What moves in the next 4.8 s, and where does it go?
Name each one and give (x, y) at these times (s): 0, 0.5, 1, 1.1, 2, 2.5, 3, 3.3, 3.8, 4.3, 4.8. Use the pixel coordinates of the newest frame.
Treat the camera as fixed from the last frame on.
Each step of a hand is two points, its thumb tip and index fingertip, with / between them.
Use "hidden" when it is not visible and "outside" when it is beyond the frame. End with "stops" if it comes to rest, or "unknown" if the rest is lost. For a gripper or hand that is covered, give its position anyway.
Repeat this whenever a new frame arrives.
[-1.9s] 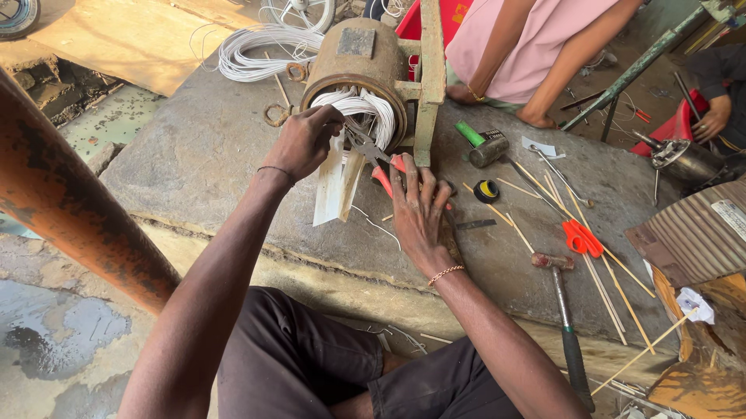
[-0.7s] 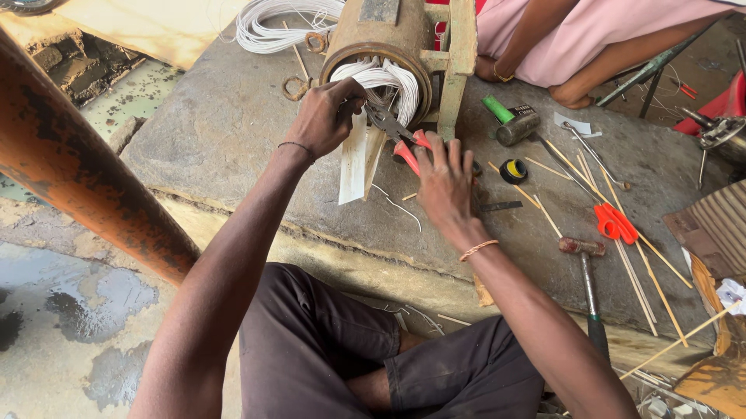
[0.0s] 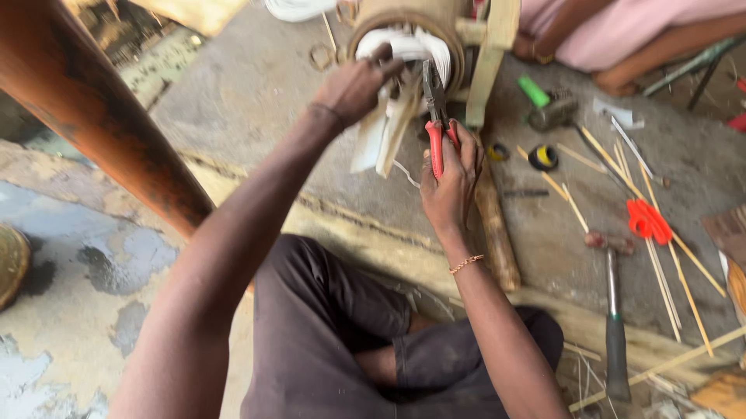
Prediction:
red-handled pliers: (438, 120) (406, 155) (414, 135) (414, 136) (453, 137) (447, 132) (442, 130) (440, 131) (454, 130) (442, 116) (440, 115)
left hand: (373, 82)/(401, 65) (386, 70)/(396, 78) (388, 68)/(389, 67) (387, 70)/(390, 69) (398, 70)/(395, 77) (400, 85)/(396, 88) (394, 85)/(391, 86) (395, 84)/(392, 86) (390, 75)/(390, 83) (391, 69)/(392, 81) (391, 69)/(390, 80)
right hand: (429, 157)/(433, 128) (398, 190)/(406, 161) (417, 178)/(414, 140) (418, 178)/(415, 141) (459, 183)/(446, 135) (470, 171)/(454, 130) (462, 173)/(449, 132) (462, 173)/(446, 135) (454, 172)/(445, 131) (467, 147)/(456, 114) (464, 145)/(453, 117)

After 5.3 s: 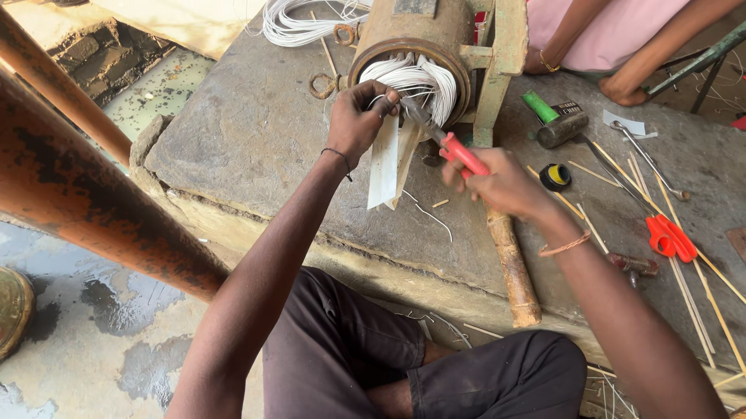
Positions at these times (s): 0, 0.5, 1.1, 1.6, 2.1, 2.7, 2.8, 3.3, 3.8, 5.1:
red-handled pliers: (448, 142) (454, 135) (453, 133) (445, 138) (444, 145) (458, 157) (475, 172) (496, 187) (515, 195) (515, 195)
thin white wire lead: (394, 102) (394, 100) (396, 100) (396, 102) (397, 109) (399, 108) (397, 105) (385, 133) (399, 131) (387, 130)
left hand: (396, 92)/(396, 102) (393, 91)/(394, 103) (393, 92)/(394, 104) (396, 96)/(396, 105) (395, 101)/(394, 109) (394, 100)/(394, 109) (391, 102)/(393, 110) (382, 135)/(382, 136) (395, 124)/(393, 124) (376, 136)/(379, 127)
right hand: (468, 186)/(445, 171) (481, 171)/(474, 132) (477, 171)/(475, 134) (468, 172)/(466, 136) (464, 177)/(463, 145) (472, 209)/(454, 170) (485, 216)/(478, 174) (470, 173)/(476, 155) (403, 145)/(404, 133) (386, 145)/(390, 119)

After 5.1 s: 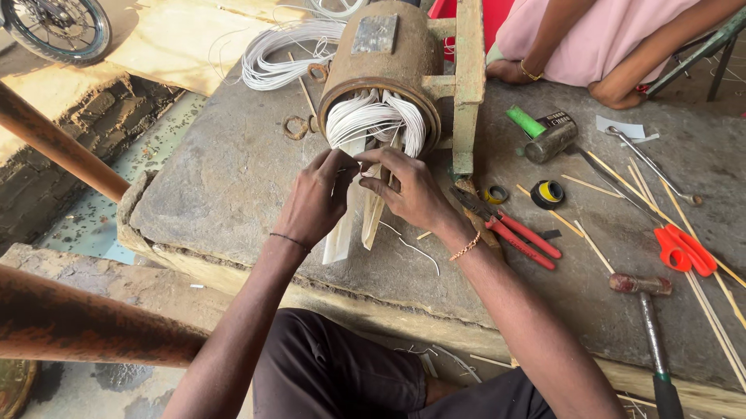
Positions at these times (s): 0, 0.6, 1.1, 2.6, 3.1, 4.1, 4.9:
thin white wire lead: (360, 168) (361, 172) (370, 183) (371, 173) (361, 166) (366, 164) (368, 180)
left hand: (349, 175)/(352, 165) (342, 177)/(345, 166) (359, 196)/(360, 184) (361, 184)/(361, 179) (350, 168)/(350, 167) (359, 169)/(352, 169) (359, 192)/(356, 183)
right hand: (360, 183)/(361, 157) (359, 186)/(358, 166) (375, 192)/(376, 177) (376, 183)/(374, 178) (372, 170)/(371, 163) (370, 169)/(374, 164) (372, 182)/(372, 179)

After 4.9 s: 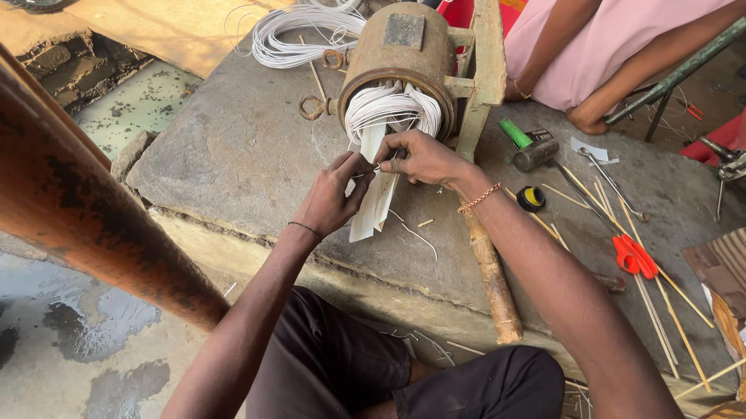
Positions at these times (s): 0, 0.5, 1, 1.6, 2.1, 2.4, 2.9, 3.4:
red-handled pliers: (495, 218) (495, 218) (508, 191) (436, 157) (444, 174) (419, 180) (445, 146) (439, 153)
thin white wire lead: (375, 168) (382, 180) (383, 185) (384, 179) (384, 169) (383, 168) (383, 165) (383, 162)
left hand: (368, 178)/(367, 168) (378, 186)/(378, 180) (379, 196)/(383, 180) (377, 202)/(384, 181) (382, 180)/(379, 168) (363, 151)/(368, 139) (365, 176)/(373, 168) (369, 171)/(373, 162)
right hand: (378, 170)/(377, 168) (496, 221)/(504, 197) (519, 217)/(513, 210) (482, 163)/(470, 164) (481, 196)/(453, 177) (440, 201)/(422, 183) (499, 169)/(452, 147) (492, 183)/(459, 156)

